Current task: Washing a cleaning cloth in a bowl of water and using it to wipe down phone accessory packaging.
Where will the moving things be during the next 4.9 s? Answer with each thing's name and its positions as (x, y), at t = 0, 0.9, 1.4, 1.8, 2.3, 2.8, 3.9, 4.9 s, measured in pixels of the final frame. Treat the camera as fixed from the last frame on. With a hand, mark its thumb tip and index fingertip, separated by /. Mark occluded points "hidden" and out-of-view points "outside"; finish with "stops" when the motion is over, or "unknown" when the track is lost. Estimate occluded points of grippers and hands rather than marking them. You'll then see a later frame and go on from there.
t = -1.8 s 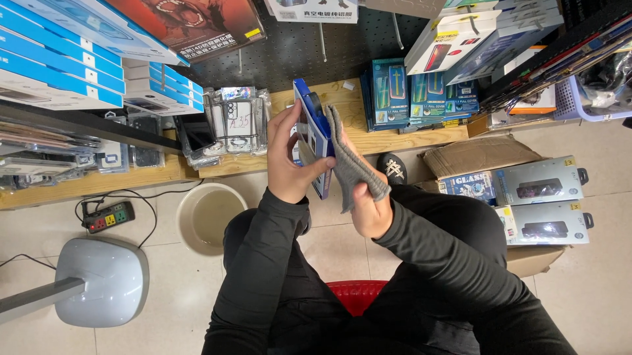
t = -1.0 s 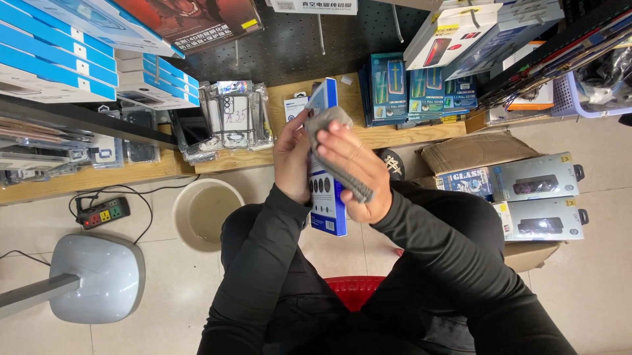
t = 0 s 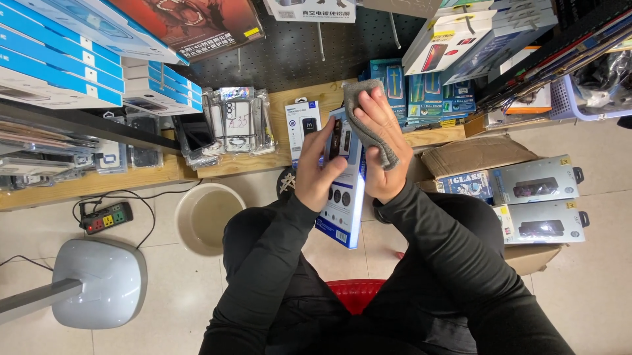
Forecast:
blue and white tempered glass box: (343, 179) (312, 138) (337, 177) (302, 140) (325, 149) (328, 144) (305, 127) (344, 157)
gray cleaning cloth: (366, 120) (306, 173) (361, 103) (360, 126) (328, 144) (398, 98) (355, 133) (395, 101)
left hand: (344, 160)/(328, 119) (282, 131)/(320, 118) (326, 166)/(340, 139) (275, 124)/(290, 104) (298, 139)/(314, 117) (301, 130)/(303, 103) (281, 119)/(272, 95) (318, 134)/(320, 116)
right hand: (375, 158)/(351, 112) (297, 215)/(287, 170) (357, 130)/(361, 82) (363, 155)/(348, 113) (311, 181)/(305, 137) (416, 99)/(408, 79) (362, 150)/(346, 109) (402, 122)/(383, 81)

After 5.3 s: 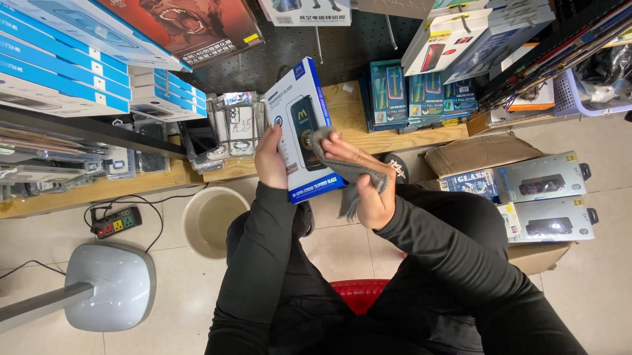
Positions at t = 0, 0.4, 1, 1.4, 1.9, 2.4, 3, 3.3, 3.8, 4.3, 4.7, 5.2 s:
blue and white tempered glass box: (302, 131) (301, 125) (294, 113) (305, 120) (263, 108) (292, 122) (271, 114) (301, 123) (281, 133) (341, 193) (342, 168) (299, 130)
gray cleaning cloth: (346, 173) (368, 163) (363, 166) (396, 118) (364, 160) (385, 127) (358, 150) (384, 128) (308, 194) (351, 139) (392, 98) (310, 176)
left hand: (277, 126)/(277, 118) (277, 124)/(289, 118) (297, 134)/(303, 115) (318, 148)/(314, 121) (279, 134)/(278, 114) (321, 147)/(298, 112) (306, 140)/(279, 109) (317, 152)/(291, 112) (236, 128)/(285, 92) (304, 143)/(338, 133) (303, 144)/(347, 129) (262, 131)/(313, 111)
right hand: (366, 179)/(327, 151) (403, 159)/(349, 134) (375, 195)/(353, 143) (407, 140)/(389, 92) (375, 153)/(349, 131) (410, 131)/(386, 104) (373, 133)/(362, 124) (395, 102)/(374, 96) (299, 228)/(277, 205) (322, 188)/(318, 138) (403, 108)/(393, 75) (292, 220)/(280, 183)

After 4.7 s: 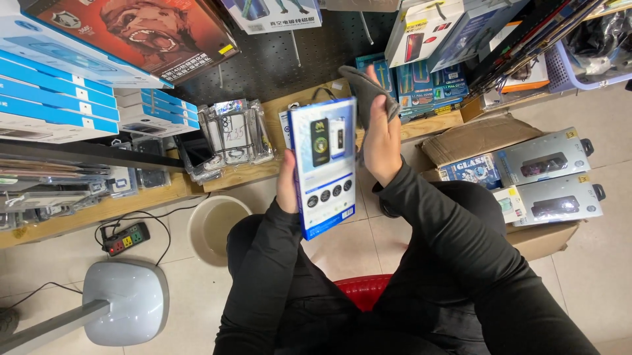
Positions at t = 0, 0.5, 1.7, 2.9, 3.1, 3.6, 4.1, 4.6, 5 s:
blue and white tempered glass box: (326, 168) (281, 135) (258, 141) (279, 141) (318, 163) (334, 193) (314, 164) (313, 163) (308, 153)
gray cleaning cloth: (367, 94) (296, 178) (292, 203) (285, 202) (302, 153) (327, 135) (348, 106) (343, 121) (330, 157)
left hand: (284, 148)/(328, 128) (244, 139)/(295, 113) (213, 129)/(266, 101) (258, 143)/(282, 115) (292, 149)/(312, 131) (308, 158)/(332, 135) (286, 166)/(303, 131) (297, 167)/(306, 114) (316, 169)/(301, 111)
right hand: (378, 103)/(367, 71) (282, 223)/(266, 189) (284, 253)/(264, 211) (281, 246)/(260, 209) (294, 200)/(280, 154) (318, 182)/(312, 125) (349, 124)/(347, 83) (355, 145)/(335, 103) (339, 187)/(314, 144)

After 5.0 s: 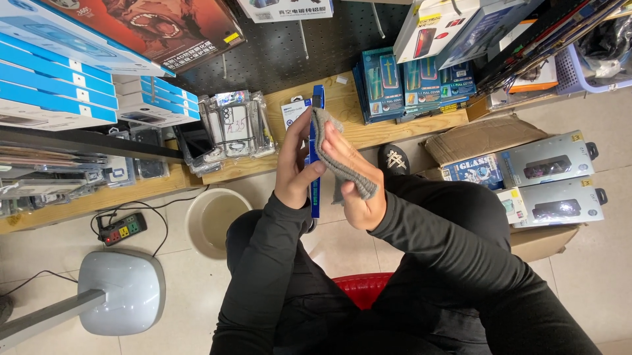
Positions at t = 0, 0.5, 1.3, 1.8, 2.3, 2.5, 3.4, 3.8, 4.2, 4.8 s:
blue and white tempered glass box: (315, 153) (321, 152) (335, 164) (315, 144) (305, 136) (306, 147) (323, 160) (328, 163) (324, 161) (315, 150)
gray cleaning cloth: (339, 158) (361, 125) (367, 126) (377, 130) (362, 132) (355, 151) (385, 164) (386, 169) (379, 167) (381, 169)
left hand: (323, 169)/(309, 108) (332, 190)/(322, 123) (350, 208)/(337, 140) (341, 189)/(311, 127) (324, 182)/(294, 115) (321, 195)/(304, 120) (340, 213)/(325, 137) (344, 214)/(331, 141) (341, 212)/(326, 138) (342, 184)/(319, 134)
right hand: (348, 190)/(322, 144) (378, 104)/(364, 96) (398, 146)/(348, 105) (416, 130)/(390, 118) (371, 118)/(370, 100) (351, 152)/(340, 141) (381, 161)/(369, 164) (375, 162)/(366, 167) (363, 160)/(358, 166) (381, 138)/(367, 136)

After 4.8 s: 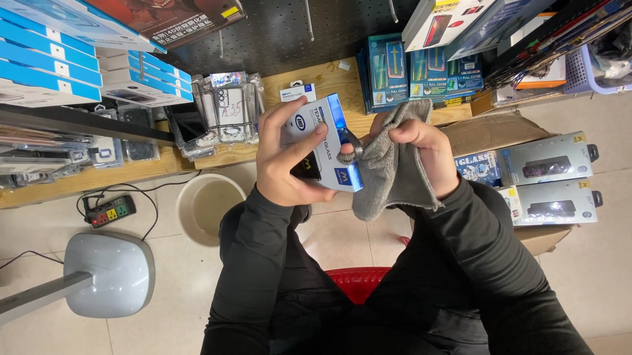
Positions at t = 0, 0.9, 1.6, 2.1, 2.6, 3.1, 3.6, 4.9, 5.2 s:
blue and white tempered glass box: (321, 144) (329, 152) (322, 147) (323, 144) (329, 154) (328, 152) (319, 133) (301, 136) (315, 139)
gray cleaning cloth: (390, 168) (389, 165) (372, 162) (391, 155) (393, 163) (394, 160) (412, 129) (369, 201) (400, 136)
left hand: (347, 181)/(327, 128) (346, 201)/(332, 131) (336, 205)/(323, 123) (340, 197)/(326, 118) (341, 204)/(337, 127) (345, 206)/(334, 127) (346, 180)/(316, 110) (334, 166)/(302, 120) (341, 189)/(313, 118)
right hand: (392, 134)/(377, 131) (385, 156)/(374, 163) (369, 160)/(353, 134) (388, 157)/(364, 145) (388, 158)/(369, 157) (390, 149)/(367, 157) (427, 123)/(402, 114) (379, 212)/(350, 190) (429, 117)/(412, 120)

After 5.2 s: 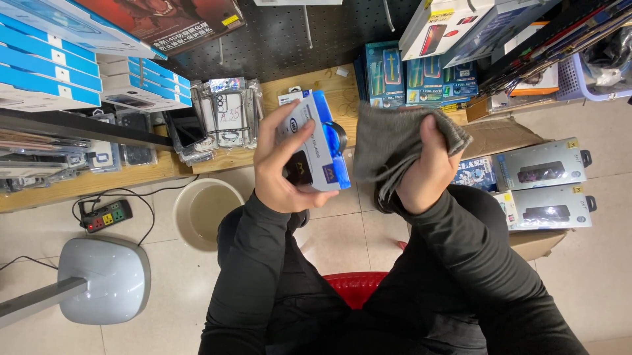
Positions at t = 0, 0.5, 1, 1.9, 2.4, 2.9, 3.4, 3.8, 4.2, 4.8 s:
blue and white tempered glass box: (314, 144) (338, 175) (330, 161) (316, 136) (329, 148) (324, 170) (304, 144) (238, 130) (333, 185) (261, 138)
gray cleaning cloth: (397, 141) (379, 149) (366, 151) (349, 193) (403, 116) (382, 110) (311, 158) (283, 204) (329, 119) (287, 214)
left hand: (339, 193)/(312, 123) (357, 226)/(348, 154) (354, 205)/(334, 140) (342, 189)/(319, 120) (339, 199)/(333, 125) (298, 175)/(332, 121) (263, 123)/(307, 104) (185, 122)/(228, 85) (306, 135)/(337, 122) (214, 117)/(263, 92)
right hand: (426, 122)/(409, 126) (396, 163)/(366, 135) (367, 171)/(349, 143) (358, 224)/(332, 195) (417, 125)/(405, 119) (405, 109)/(385, 104) (296, 216)/(281, 164) (277, 250)/(257, 217) (321, 156)/(317, 103) (290, 271)/(262, 222)

